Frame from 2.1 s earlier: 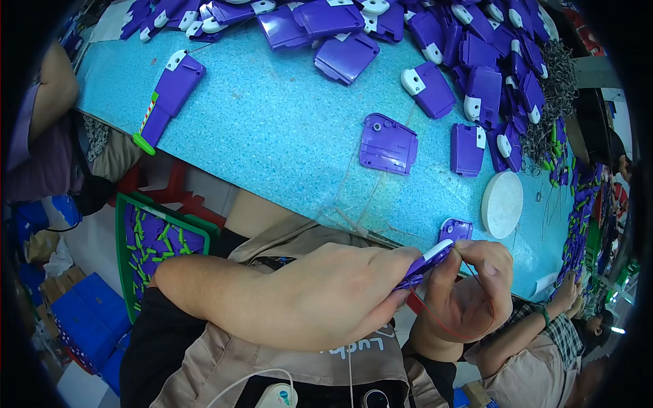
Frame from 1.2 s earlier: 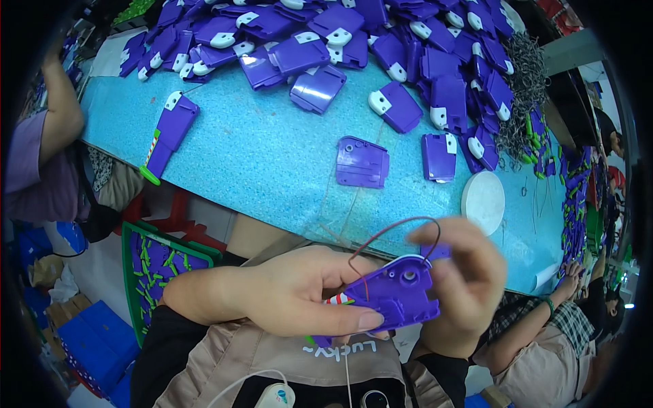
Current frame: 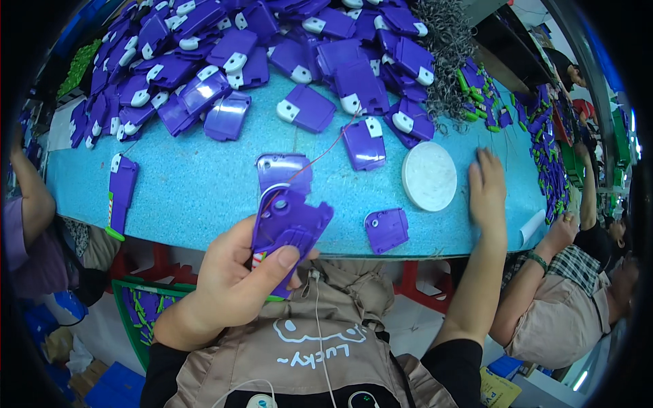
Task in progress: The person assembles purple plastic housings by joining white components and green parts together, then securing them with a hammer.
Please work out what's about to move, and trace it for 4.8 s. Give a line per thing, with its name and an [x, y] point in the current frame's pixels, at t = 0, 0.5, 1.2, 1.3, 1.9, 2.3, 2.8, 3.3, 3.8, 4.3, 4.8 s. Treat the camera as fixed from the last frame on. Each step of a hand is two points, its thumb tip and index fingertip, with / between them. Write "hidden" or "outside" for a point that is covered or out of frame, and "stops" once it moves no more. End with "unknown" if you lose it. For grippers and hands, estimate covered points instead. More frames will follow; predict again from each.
purple housing half with white tip: [292, 219] [320, 222] [349, 244] [346, 243] [340, 248] [339, 250] [337, 267] [198, 191] [325, 253] [313, 281] [318, 261]
purple and green striped part with red cord: [271, 267] [293, 267] [316, 275] [313, 274] [312, 274] [311, 276] [306, 288] [205, 246] [298, 281] [310, 297] [326, 317]
purple housing cover with white tip: [285, 171] [285, 171] [285, 171] [285, 171] [285, 171] [285, 171] [285, 171] [280, 256] [335, 237] [315, 271] [321, 251]
small metal spring: hidden [464, 203] [389, 231] [378, 237] [356, 233] [353, 233] [265, 203] [181, 171] hidden hidden hidden
left hand: [294, 254]/[304, 230] [318, 252]/[323, 234] [338, 280]/[347, 266] [336, 280]/[344, 268] [333, 282]/[338, 271] [333, 281]/[338, 269] [331, 300]/[332, 284] [210, 223]/[210, 187] [325, 286]/[330, 239] [303, 296]/[312, 265] [291, 258]/[327, 243]
right hand: [478, 165]/[489, 148] [460, 215]/[464, 214] [383, 245]/[386, 231] [380, 244]/[384, 230] [361, 248]/[360, 231] [357, 248]/[355, 234] [340, 260]/[350, 230] [289, 292]/[268, 259] [346, 255]/[365, 228] [315, 299]/[331, 271] [314, 310]/[349, 200]

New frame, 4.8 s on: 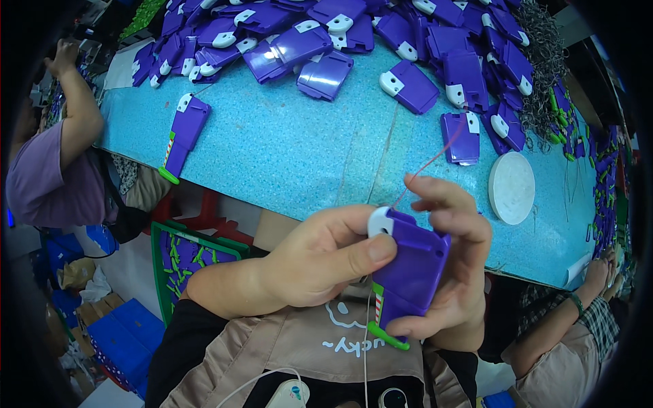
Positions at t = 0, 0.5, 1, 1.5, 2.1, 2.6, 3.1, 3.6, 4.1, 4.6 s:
purple housing half with white tip: [410, 250] [231, 124] [189, 104] stops
purple and green striped part with red cord: [396, 311] [232, 175] [176, 145] stops
purple housing cover with white tip: [412, 240] [231, 120] [189, 104] stops
purple housing half: hidden hidden hidden hidden [406, 261] [504, 128] hidden hidden hidden hidden
purple housing half with white tip: [460, 138] [456, 134] [455, 236] [384, 214] [354, 200] [362, 204] [372, 208] [383, 212] [398, 251] [437, 210]
purple housing cover with white tip: hidden hidden hidden [381, 218] [402, 155] stops
purple and green striped part with red cord: hidden hidden hidden hidden hidden hidden hidden [552, 171] [548, 198] [468, 269]
left hand: [382, 241]/[413, 232] [232, 118]/[222, 104] [258, 141]/[216, 82] [389, 256]/[383, 174] [359, 213]/[343, 140] outside unknown
right hand: [387, 301]/[450, 193] [406, 195]/[449, 149] [473, 229]/[483, 197] [389, 252]/[395, 208] [406, 274]/[423, 252] [489, 162]/[508, 111] [556, 102]/[557, 93] [558, 183]/[565, 167] [544, 203]/[551, 185] [485, 287]/[484, 289]

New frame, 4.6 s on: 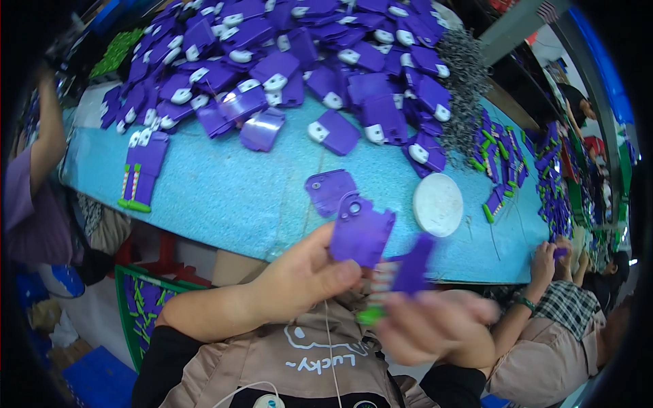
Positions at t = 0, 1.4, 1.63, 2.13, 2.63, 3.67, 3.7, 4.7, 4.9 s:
purple housing half with white tip: [361, 233] [363, 281] [366, 303] [352, 267] [351, 274] [321, 237] [323, 237] [371, 265] [362, 264]
purple and green striped part with red cord: [402, 279] [330, 303] [317, 318] [322, 289] [312, 289] [294, 273] [295, 274] [337, 286] [330, 285]
small metal spring: hidden hidden hidden hidden hidden [482, 190] [477, 191] [397, 252] [393, 250]
left hand: [345, 249]/[364, 241] [351, 315]/[354, 296] [343, 330]/[355, 318] [343, 298]/[347, 277] [327, 303]/[331, 288] [316, 263]/[324, 248] [318, 263]/[325, 249] [360, 291]/[367, 280] [354, 293]/[359, 283]
right hand: [423, 292]/[419, 293] [377, 269]/[393, 266] [388, 276]/[384, 262] [341, 274]/[357, 245] [332, 279]/[347, 245] [487, 190]/[484, 191] [482, 191]/[480, 192] [396, 259]/[405, 248] [386, 256]/[395, 245]

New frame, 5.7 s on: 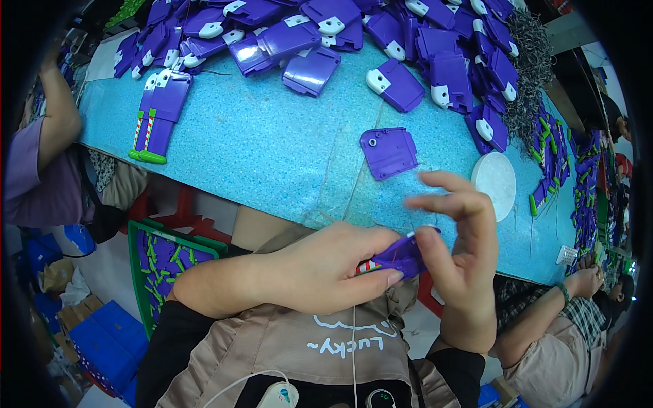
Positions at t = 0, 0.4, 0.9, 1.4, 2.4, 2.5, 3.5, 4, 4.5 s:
purple housing half with white tip: [408, 255] [397, 237] [396, 233] [380, 174] [393, 285] [389, 283] [398, 241] [404, 221] [405, 230]
purple housing cover with white tip: [389, 153] [389, 153] [389, 153] [425, 238] [392, 277] [388, 276] [400, 230] [406, 215] [405, 230]
purple and green striped part with red cord: [369, 266] [348, 259] [349, 256] [347, 211] hidden hidden [387, 276] [380, 300] [367, 318]
small metal spring: [419, 231] [403, 231] [409, 232] [374, 161] hidden hidden hidden hidden hidden
left hand: [395, 277]/[393, 265] [376, 269]/[377, 252] [374, 269]/[379, 251] [352, 222]/[372, 180] [382, 311]/[388, 268] [382, 309]/[389, 268] [383, 262]/[398, 240] [364, 191]/[403, 196] [374, 272]/[399, 269]
right hand: [424, 229]/[432, 210] [433, 228]/[433, 175] [438, 235]/[429, 160] [413, 255]/[438, 221] [401, 292]/[416, 266] [403, 290]/[415, 266] [377, 295]/[437, 230] [385, 342]/[421, 181] [357, 303]/[412, 181]

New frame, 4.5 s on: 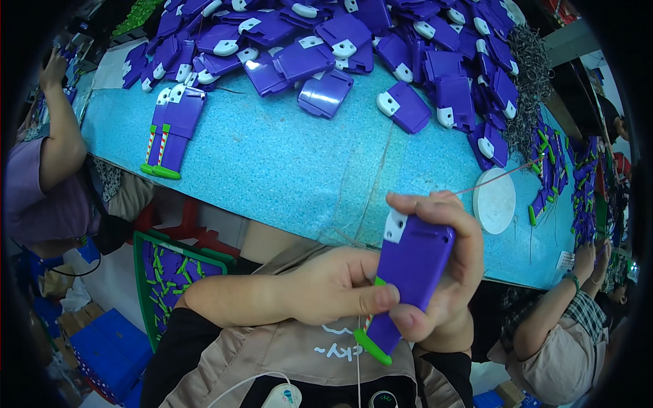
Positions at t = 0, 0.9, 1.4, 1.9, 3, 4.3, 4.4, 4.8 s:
purple housing half with white tip: [417, 250] [192, 115] stops
purple housing cover with white tip: [417, 250] [192, 115] stops
purple and green striped part with red cord: [382, 328] [229, 213] [176, 160] stops
purple housing half with white tip: [492, 145] [448, 139] [409, 208] [378, 215] [413, 252] [422, 279] [421, 280] [422, 271]
purple housing cover with white tip: hidden [447, 139] [407, 209] [373, 217] [427, 170] stops
purple and green striped part with red cord: [538, 207] [538, 207] [538, 207] [538, 207] [561, 241] [389, 298] [389, 298] [394, 292]
left hand: [387, 287]/[407, 283] [221, 119]/[197, 73] [402, 253]/[398, 176] [385, 244]/[376, 179] [403, 250]/[412, 267] [410, 313]/[408, 296] [412, 313]/[410, 296] [407, 306]/[412, 282]
right hand: [372, 315]/[422, 205] [452, 170]/[453, 145] [416, 239]/[429, 216] [386, 256]/[392, 230] [542, 254]/[553, 246] [439, 267]/[460, 273] [442, 267]/[467, 275] [441, 265]/[466, 272]

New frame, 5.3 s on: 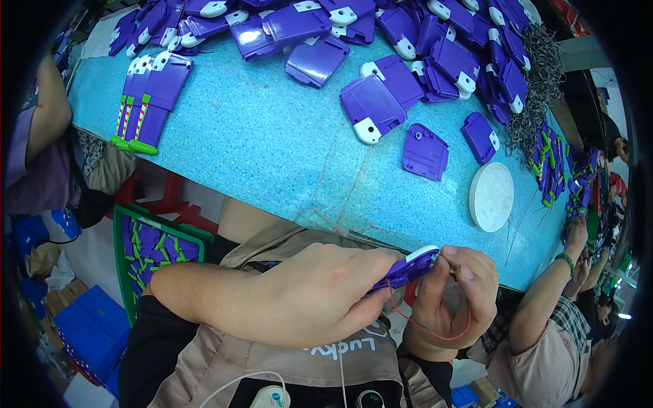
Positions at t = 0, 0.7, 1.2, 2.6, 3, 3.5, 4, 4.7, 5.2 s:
purple housing half with white tip: [412, 265] [413, 264] [415, 290] [370, 199] [381, 207] [391, 205] [381, 205] stops
purple and green striped part with red cord: [380, 286] [390, 285] [371, 306] [337, 251] [348, 255] [359, 250] [354, 255] [358, 255] [359, 256]
small metal spring: hidden hidden hidden [512, 158] [516, 167] [543, 171] [561, 154] [526, 192] [529, 187]
left hand: [384, 302]/[401, 271] [386, 300]/[404, 260] [391, 323]/[400, 302] [366, 239]/[375, 220] [372, 246]/[382, 224] [382, 243]/[388, 225] [374, 243]/[382, 224] stops
right hand: [431, 259]/[462, 266] [432, 256]/[473, 256] [430, 288]/[449, 264] [516, 169]/[516, 161] [517, 175]/[521, 173] [558, 178]/[550, 172] [564, 154]/[556, 153] [543, 192]/[536, 188] [532, 185]/[524, 187]

